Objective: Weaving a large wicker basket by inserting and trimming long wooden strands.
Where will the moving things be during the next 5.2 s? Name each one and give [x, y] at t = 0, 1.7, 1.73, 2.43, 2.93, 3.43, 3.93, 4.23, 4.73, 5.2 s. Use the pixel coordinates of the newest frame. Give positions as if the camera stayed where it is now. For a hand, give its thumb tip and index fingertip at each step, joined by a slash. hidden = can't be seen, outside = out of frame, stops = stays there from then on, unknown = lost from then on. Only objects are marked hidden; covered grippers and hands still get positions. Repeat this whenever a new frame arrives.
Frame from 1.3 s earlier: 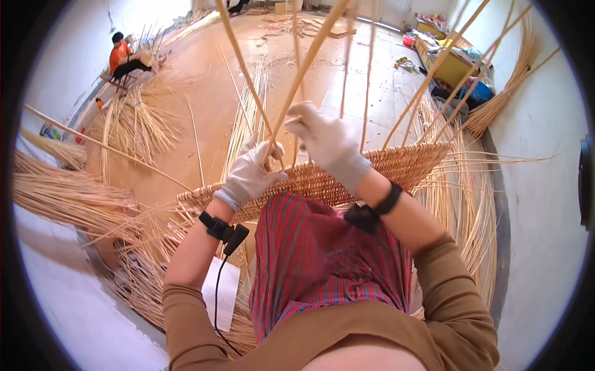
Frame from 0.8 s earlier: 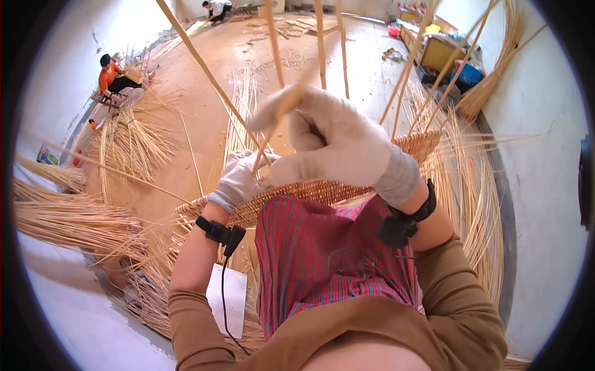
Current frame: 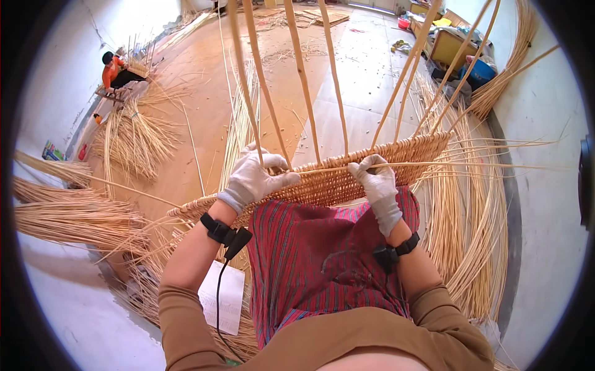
woven wicker basket panel with long stakes: [316, 184] [332, 184] [332, 184] [328, 184] [327, 185] [344, 180] [341, 179] [341, 181] [342, 181] [357, 177]
left hand: [297, 180]/[281, 171] [318, 174]/[298, 165] [320, 174]/[301, 165] [319, 173]/[309, 149] [316, 174]/[313, 150] [335, 169]/[323, 155] [347, 165]/[325, 158] [348, 165]/[335, 144] [340, 171]/[339, 146] [340, 173]/[344, 147]
right hand: [350, 167]/[360, 169] [368, 167]/[372, 168] [367, 168]/[372, 169] [324, 107]/[321, 103] [344, 142]/[346, 124] [390, 157]/[396, 163] [382, 189]/[384, 190] [360, 120]/[358, 121] [356, 129]/[339, 102] [412, 141]/[415, 149]

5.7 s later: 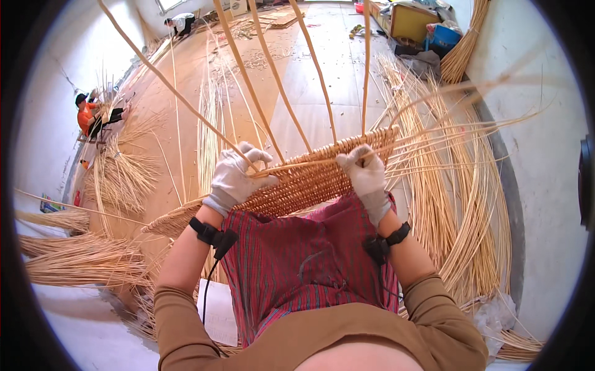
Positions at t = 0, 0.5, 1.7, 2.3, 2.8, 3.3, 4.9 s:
woven wicker basket panel with long stakes: [288, 187] [287, 186] [298, 180] [289, 182] [300, 181] [298, 180] [314, 173]
left hand: [275, 180]/[264, 161] [296, 171]/[280, 166] [288, 168]/[290, 145] [283, 172]/[281, 150] [299, 158]/[284, 152] [309, 155]/[299, 150] [328, 155]/[307, 148]
right hand: [339, 156]/[348, 159] [341, 157]/[349, 159] [422, 25]/[415, 21] [230, 88]/[217, 70] [374, 131]/[372, 126] [354, 184]/[343, 180] [396, 133]/[394, 125]

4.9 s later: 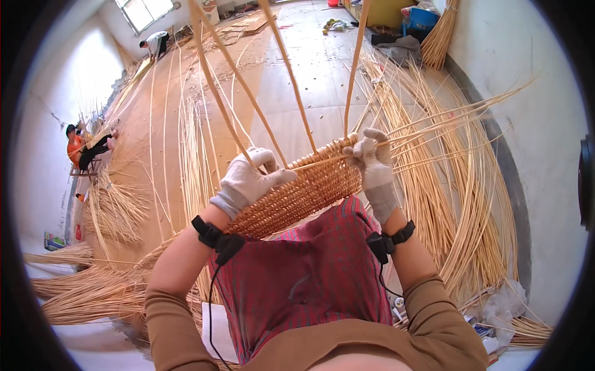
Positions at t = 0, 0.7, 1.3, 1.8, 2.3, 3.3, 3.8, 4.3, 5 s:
woven wicker basket panel with long stakes: [279, 200] [276, 206] [274, 202] [271, 201] [268, 201] [275, 193] [239, 221] [236, 216] [239, 221]
left hand: [291, 178]/[270, 173] [293, 181]/[281, 149] [290, 181]/[296, 154] [290, 172]/[293, 154] [287, 169]/[292, 154] [295, 179]/[302, 151] [297, 165]/[292, 155] stops
right hand: [368, 141]/[366, 132] [291, 115]/[281, 114] [310, 131]/[312, 100] [310, 166]/[319, 141] [303, 163]/[316, 147] [374, 127]/[373, 119] [375, 138]/[370, 133] [372, 138]/[365, 133] [365, 151]/[375, 130]

